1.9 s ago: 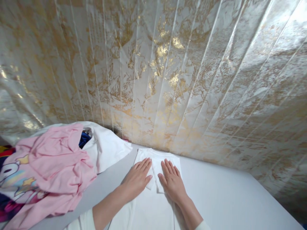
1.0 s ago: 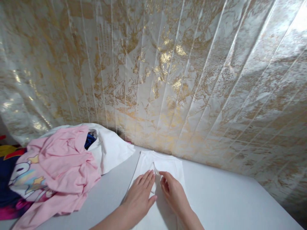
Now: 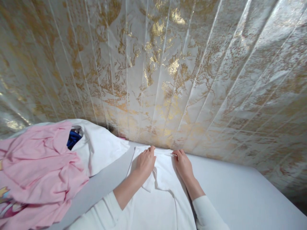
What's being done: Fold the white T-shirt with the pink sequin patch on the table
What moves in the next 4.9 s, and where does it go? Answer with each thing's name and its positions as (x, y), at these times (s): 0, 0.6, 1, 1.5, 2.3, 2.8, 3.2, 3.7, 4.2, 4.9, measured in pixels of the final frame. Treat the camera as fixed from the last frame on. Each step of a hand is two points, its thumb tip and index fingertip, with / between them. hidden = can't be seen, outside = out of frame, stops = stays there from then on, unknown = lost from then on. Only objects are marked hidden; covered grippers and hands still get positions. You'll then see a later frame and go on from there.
white T-shirt: (156, 197) (158, 199) (158, 201) (160, 200) (159, 198) (160, 199) (157, 199) (160, 204) (156, 205) (157, 203)
left hand: (154, 157)/(155, 151) (157, 182)/(162, 183) (158, 182)/(158, 188) (158, 218)/(163, 189) (156, 219)/(166, 191) (159, 223)/(164, 188) (164, 179)/(164, 163) (167, 187)/(167, 168) (182, 194)/(181, 176) (163, 173)/(161, 159)
right hand: (177, 157)/(172, 155) (175, 157)/(169, 152) (165, 160)/(160, 156) (161, 170)/(155, 167) (163, 166)/(159, 156) (169, 161)/(167, 152) (176, 162)/(172, 153) (184, 160)/(180, 154) (180, 155)/(177, 155) (178, 158)/(173, 156)

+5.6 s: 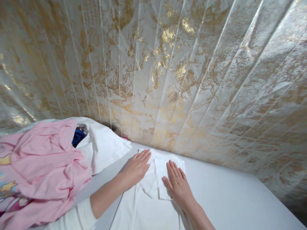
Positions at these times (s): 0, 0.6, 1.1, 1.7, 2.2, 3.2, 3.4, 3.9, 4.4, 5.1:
white T-shirt: (151, 203) (147, 207) (148, 208) (150, 207) (150, 207) (148, 208) (148, 208) (153, 203) (153, 206) (157, 204)
left hand: (150, 165)/(153, 155) (136, 188)/(144, 181) (136, 188)/(140, 193) outside/(145, 198) outside/(138, 206) outside/(140, 195) outside/(138, 198) (139, 198)/(143, 193) (136, 187)/(141, 192) (140, 188)/(146, 190)
right hand: (164, 177)/(166, 163) (153, 184)/(150, 168) (152, 183)/(151, 167) (152, 182)/(151, 167) (153, 182)/(151, 167) (147, 185)/(143, 190) (150, 186)/(144, 190) (155, 186)/(147, 187) (156, 185)/(147, 185) (167, 173)/(164, 170)

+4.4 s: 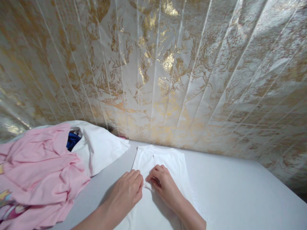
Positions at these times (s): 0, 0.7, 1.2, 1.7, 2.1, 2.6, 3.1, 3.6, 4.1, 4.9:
white T-shirt: (153, 201) (158, 199) (161, 199) (162, 199) (161, 201) (162, 199) (154, 197) stops
left hand: (135, 184)/(141, 188) (140, 185)/(146, 186) (158, 186)/(161, 188) (174, 178)/(178, 164) (181, 185)/(182, 169) (159, 156)/(161, 156) (139, 148)/(143, 148) (139, 148)/(145, 147) (139, 177)/(146, 165) (137, 184)/(141, 187)
right hand: (156, 180)/(147, 181) (166, 167)/(163, 165) (174, 166)/(168, 160) (193, 158)/(188, 150) (182, 154)/(180, 153) (181, 154)/(179, 154) (155, 169)/(147, 162) (150, 174)/(146, 161) (149, 176)/(144, 163) (152, 173)/(145, 164)

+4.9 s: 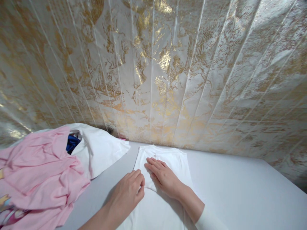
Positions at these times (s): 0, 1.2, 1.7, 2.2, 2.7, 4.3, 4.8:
white T-shirt: (154, 199) (154, 202) (154, 202) (157, 198) (161, 197) (164, 198) (159, 196)
left hand: (137, 186)/(142, 189) (127, 201)/(139, 183) (131, 200)/(141, 187) (136, 197)/(148, 180) (172, 224)/(175, 189) (186, 206)/(183, 209) unknown
right hand: (152, 175)/(145, 166) (144, 184)/(140, 186) (151, 181)/(141, 185) (172, 159)/(161, 154) (167, 166)/(164, 154) (176, 153)/(173, 153) (182, 172)/(174, 161)

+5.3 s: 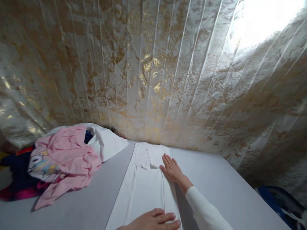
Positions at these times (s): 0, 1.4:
white T-shirt: (148, 184) (146, 202)
right hand: (161, 165)/(162, 156) outside/(160, 207)

